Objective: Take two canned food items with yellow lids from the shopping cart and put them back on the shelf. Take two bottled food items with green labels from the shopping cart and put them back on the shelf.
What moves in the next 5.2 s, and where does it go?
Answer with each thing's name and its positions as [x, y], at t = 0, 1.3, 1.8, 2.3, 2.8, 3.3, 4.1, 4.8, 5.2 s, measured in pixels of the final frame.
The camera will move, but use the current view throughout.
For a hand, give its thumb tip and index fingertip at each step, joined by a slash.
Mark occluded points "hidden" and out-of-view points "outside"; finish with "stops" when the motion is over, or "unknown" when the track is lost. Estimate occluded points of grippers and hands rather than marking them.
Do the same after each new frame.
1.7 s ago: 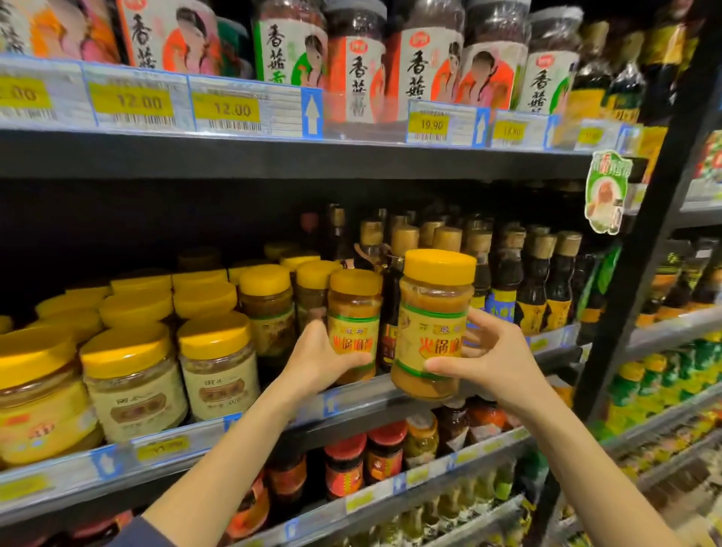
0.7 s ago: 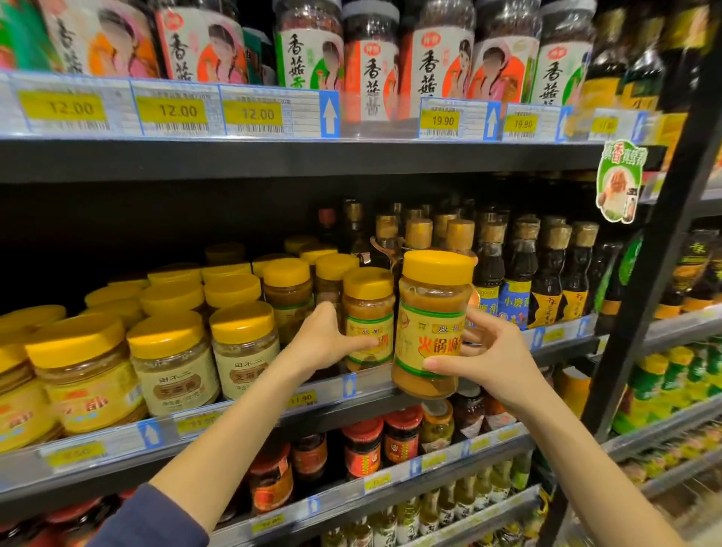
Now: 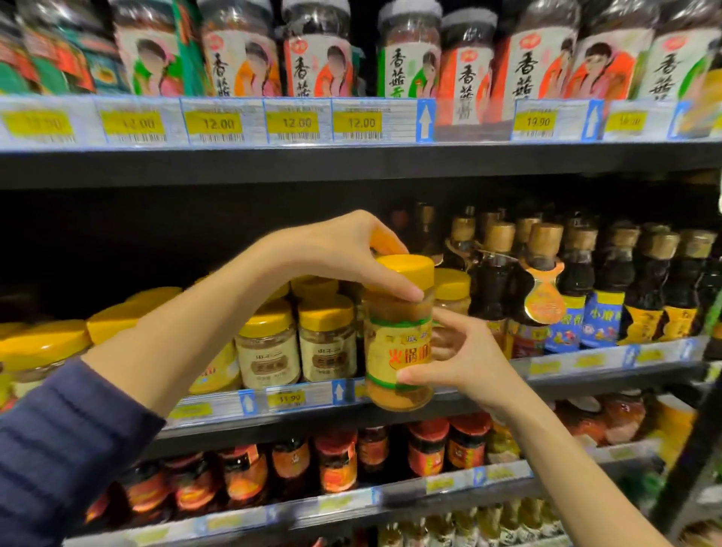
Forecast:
yellow-lidded sesame paste jar with green and yellow label: [398, 333] [380, 318] [384, 327] [385, 326] [382, 322] [382, 322] hidden hidden hidden
left hand: [426, 290]/[420, 260] [405, 282]/[390, 253] [408, 298]/[394, 263] [409, 294]/[404, 254] [362, 370]/[343, 312] outside unknown
right hand: [400, 379]/[397, 315] [446, 420]/[451, 366] [446, 407]/[448, 362] [444, 402]/[446, 362] [449, 419]/[449, 360] outside unknown

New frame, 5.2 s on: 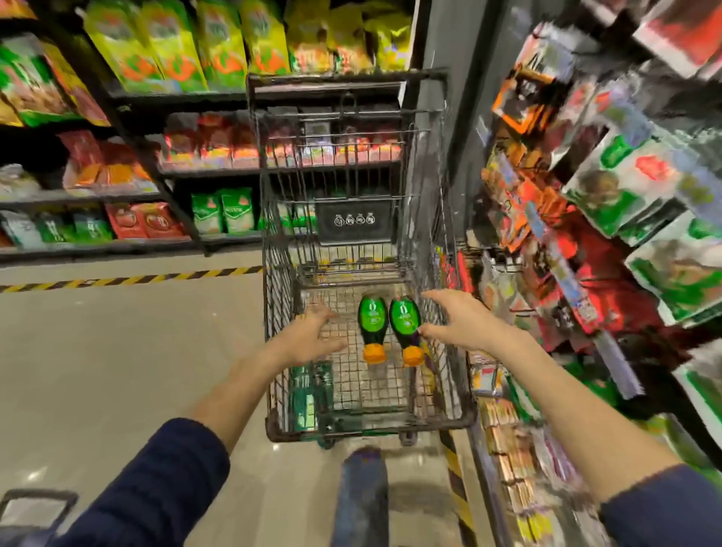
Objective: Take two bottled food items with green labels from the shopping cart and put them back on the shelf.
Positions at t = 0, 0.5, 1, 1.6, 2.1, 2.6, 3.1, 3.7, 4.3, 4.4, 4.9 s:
dark squeeze bottle with green label and orange cap: [372, 325] [372, 325] [373, 322] [351, 325] [353, 324] [353, 310] [360, 231] [517, 173] hidden hidden hidden
dark squeeze bottle with green label and orange cap: [406, 325] [406, 325] [405, 324] [410, 336] [408, 337] [397, 322] [411, 251] [646, 218] hidden hidden hidden
left hand: [349, 343]/[334, 313] [371, 327]/[357, 311] [378, 339]/[352, 325] [360, 339]/[340, 321] [362, 336]/[344, 321] [363, 324]/[347, 311] [367, 253]/[356, 224] [531, 233]/[496, 150] unknown
right hand: [417, 329]/[418, 289] [396, 299]/[401, 294] [395, 324]/[402, 308] [404, 337]/[420, 320] [396, 340]/[420, 320] [386, 327]/[404, 312] [400, 265]/[411, 242] [587, 258]/[685, 209] unknown

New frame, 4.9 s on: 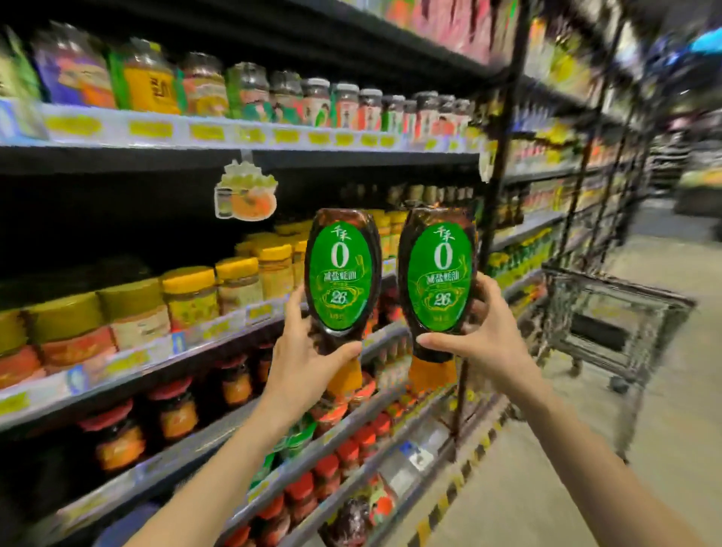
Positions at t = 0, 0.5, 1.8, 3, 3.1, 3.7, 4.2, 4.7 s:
dark squeeze bottle with green label and orange cap: [342, 293] [484, 264] [568, 208] [498, 204] [496, 206] [484, 217] stops
dark squeeze bottle with green label and orange cap: [437, 292] [569, 270] [611, 205] [514, 201] [512, 201] [498, 212] [494, 214] [493, 215]
left hand: [371, 344]/[311, 275] [496, 305]/[465, 250] [574, 227]/[554, 201] [500, 223]/[492, 204] [497, 224]/[491, 205] [489, 230]/[471, 215] [485, 233]/[466, 220] [485, 228]/[469, 220]
right hand: [418, 339]/[456, 274] [541, 301]/[588, 263] [597, 227]/[615, 201] [510, 217]/[509, 199] [507, 217]/[506, 200] [496, 228]/[492, 211] stops

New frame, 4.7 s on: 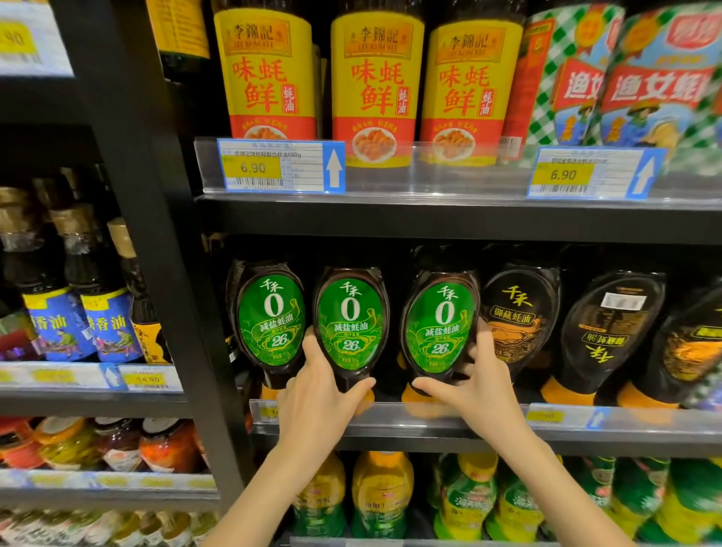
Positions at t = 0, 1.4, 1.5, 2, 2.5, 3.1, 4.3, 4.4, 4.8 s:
left hand: [373, 368]/[310, 321] [364, 384]/[322, 350] [387, 395]/[351, 363] [449, 379]/[398, 364] [439, 372]/[397, 366] [372, 384]/[349, 376] [370, 367]/[333, 359] [371, 368]/[333, 358] [355, 377]/[322, 343]
right hand: [412, 384]/[459, 308] [440, 377]/[461, 335] [458, 351]/[474, 320] [443, 279]/[432, 246] [439, 279]/[431, 250] [397, 285]/[390, 237] [362, 274]/[354, 248] [363, 274]/[353, 248] [369, 286]/[359, 239]

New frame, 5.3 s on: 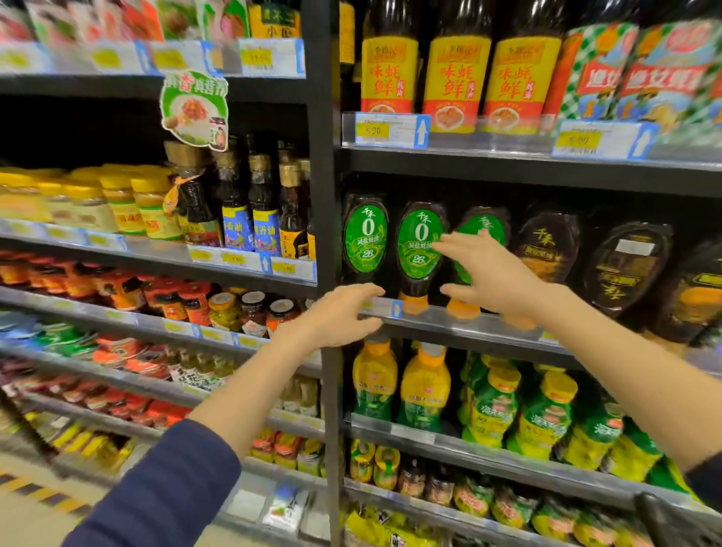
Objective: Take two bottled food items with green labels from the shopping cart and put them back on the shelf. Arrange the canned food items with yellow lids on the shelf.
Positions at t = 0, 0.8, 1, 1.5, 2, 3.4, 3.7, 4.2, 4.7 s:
yellow-lidded sesame paste jar with green and yellow label: [158, 208] [158, 208] [158, 208] [158, 208] [158, 208] [141, 207] [134, 205] [125, 206] [125, 206]
yellow-lidded sesame paste jar with green and yellow label: [125, 204] [125, 204] [125, 204] [125, 204] [125, 204] [116, 205] [114, 204] [97, 202] [97, 202]
left hand: [379, 318]/[382, 287] outside outside [9, 241]/[19, 209] [95, 186]/[110, 162] [112, 185]/[140, 168] [112, 185]/[139, 166] [48, 184]/[70, 165] [56, 190]/[83, 175]
right hand: [439, 288]/[430, 240] [155, 343]/[173, 290] [104, 326]/[122, 276] [93, 238]/[107, 206] [123, 187]/[141, 157] [132, 190]/[156, 170] [125, 189]/[151, 167] [50, 178]/[78, 159] [65, 190]/[99, 173]

